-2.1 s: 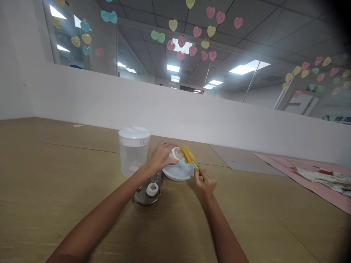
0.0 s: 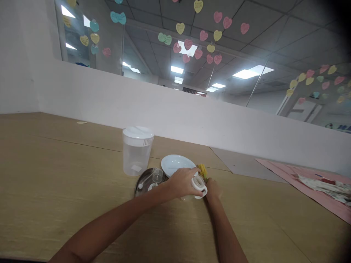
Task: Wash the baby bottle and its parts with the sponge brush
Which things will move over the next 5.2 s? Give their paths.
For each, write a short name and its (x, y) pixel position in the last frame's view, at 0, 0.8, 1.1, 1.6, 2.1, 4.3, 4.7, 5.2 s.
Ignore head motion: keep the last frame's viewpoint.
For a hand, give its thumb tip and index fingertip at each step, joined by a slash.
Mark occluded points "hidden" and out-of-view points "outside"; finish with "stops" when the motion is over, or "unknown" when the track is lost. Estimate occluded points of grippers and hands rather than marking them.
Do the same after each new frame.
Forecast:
clear baby bottle with white handles: (194, 185) (187, 194) (184, 193) stops
bottle straw with white weight and disc: (141, 186) (141, 186) hidden hidden hidden (144, 181) (177, 154) (185, 158)
thin wire straw brush: (182, 169) (182, 169) (182, 169) (182, 169) (182, 169) (188, 170) (200, 163) (213, 156)
left hand: (204, 195)/(202, 172) (194, 195)/(190, 187) (194, 183)/(190, 170) (161, 173)/(161, 172) (160, 174)/(159, 173) (158, 168)/(159, 164) (174, 153)/(177, 151) (183, 159)/(185, 159)
right hand: (205, 181)/(205, 185) (197, 176)/(196, 168) (197, 177)/(196, 167) (196, 179)/(194, 179) (201, 176)/(200, 167) (203, 173)/(201, 172) unknown

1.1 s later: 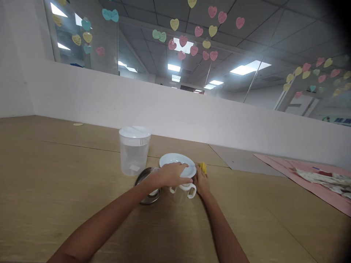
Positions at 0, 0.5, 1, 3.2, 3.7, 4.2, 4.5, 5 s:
bottle straw with white weight and disc: hidden hidden hidden (142, 180) (174, 152) (182, 156) (180, 159) (179, 163)
thin wire straw brush: (180, 167) (180, 167) (180, 167) (184, 168) (196, 161) (209, 153) (213, 155) (211, 166)
left hand: (192, 181)/(188, 168) (159, 172)/(160, 171) (158, 173)/(158, 172) (157, 167)/(158, 163) (171, 151)/(175, 149) (181, 157)/(183, 157) (180, 160)/(181, 158) (179, 163)/(179, 164)
right hand: (196, 174)/(195, 165) (195, 177)/(193, 177) (200, 174)/(198, 165) (201, 170)/(200, 170) unknown

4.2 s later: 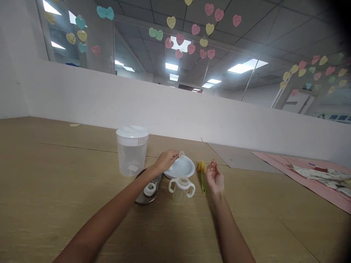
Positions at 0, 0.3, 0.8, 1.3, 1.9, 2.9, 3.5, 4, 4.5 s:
bottle straw with white weight and disc: (180, 155) (179, 158) (178, 163) (178, 163) (179, 165) (179, 164) stops
thin wire straw brush: (207, 151) (211, 154) (209, 165) (206, 170) (194, 164) (191, 164) (186, 167) (189, 166) (191, 164)
left hand: (180, 156)/(181, 156) (179, 159)/(180, 157) (178, 162)/(177, 163) (177, 161)/(176, 164) (179, 164)/(177, 166) (179, 164)/(178, 166) stops
right hand: (214, 166)/(216, 162) (214, 166)/(217, 161) (212, 166)/(217, 162) (221, 162)/(222, 164) (213, 161)/(210, 163) (206, 161)/(203, 162) (188, 166)/(186, 166) (202, 162)/(194, 164) (210, 163)/(203, 174)

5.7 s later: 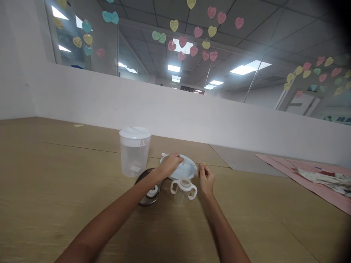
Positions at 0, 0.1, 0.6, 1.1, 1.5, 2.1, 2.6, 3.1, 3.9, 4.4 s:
bottle straw with white weight and disc: (183, 161) (185, 162) (186, 159) (187, 160) (183, 152) (180, 164) (173, 170) (177, 165) (188, 157) (194, 164)
thin wire straw brush: (192, 165) (192, 165) (196, 164) (200, 166) (197, 167) (193, 169) (189, 171) (194, 171) hidden hidden
left hand: (182, 162)/(182, 164) (185, 164)/(185, 166) (185, 162)/(186, 163) (183, 161)/(185, 161) (182, 154)/(183, 154) (179, 166)/(179, 170) (171, 170)/(174, 170) (176, 166)/(178, 167) (190, 152)/(193, 153) (196, 166)/(199, 168)

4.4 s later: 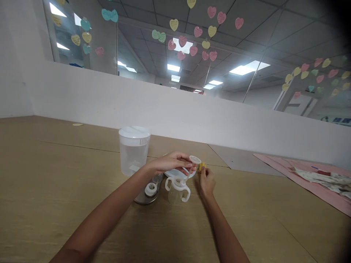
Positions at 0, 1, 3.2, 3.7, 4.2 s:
clear baby bottle with white handles: (177, 190) (171, 185) stops
bottle straw with white weight and disc: (192, 164) (182, 163) (170, 194) stops
left hand: (195, 166)/(198, 167) (186, 156)/(189, 157) (159, 181)/(157, 176) (153, 185)/(156, 178) (151, 190)/(152, 185)
right hand: (204, 166)/(201, 171) (170, 180)/(171, 174) (175, 179)/(172, 171) stops

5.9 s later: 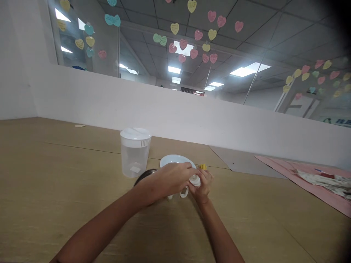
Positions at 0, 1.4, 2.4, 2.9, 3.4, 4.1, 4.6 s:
white bottle collar with nipple: (195, 180) (192, 176) (186, 177) (186, 177) (183, 179) stops
clear bottle cap: (158, 179) (158, 179) (158, 179) (158, 179) (179, 170) (182, 172) (183, 174)
left hand: (189, 182)/(193, 179) (181, 180)/(183, 182) (180, 183)/(189, 157) (180, 182)/(186, 167) (186, 180)/(186, 165) (188, 182)/(186, 170) (191, 178)/(177, 175)
right hand: (188, 177)/(196, 172) (186, 178)/(192, 171) (180, 179)/(185, 170) (182, 178)/(185, 172) (177, 181)/(181, 168) (174, 183)/(183, 167) (174, 185)/(187, 169)

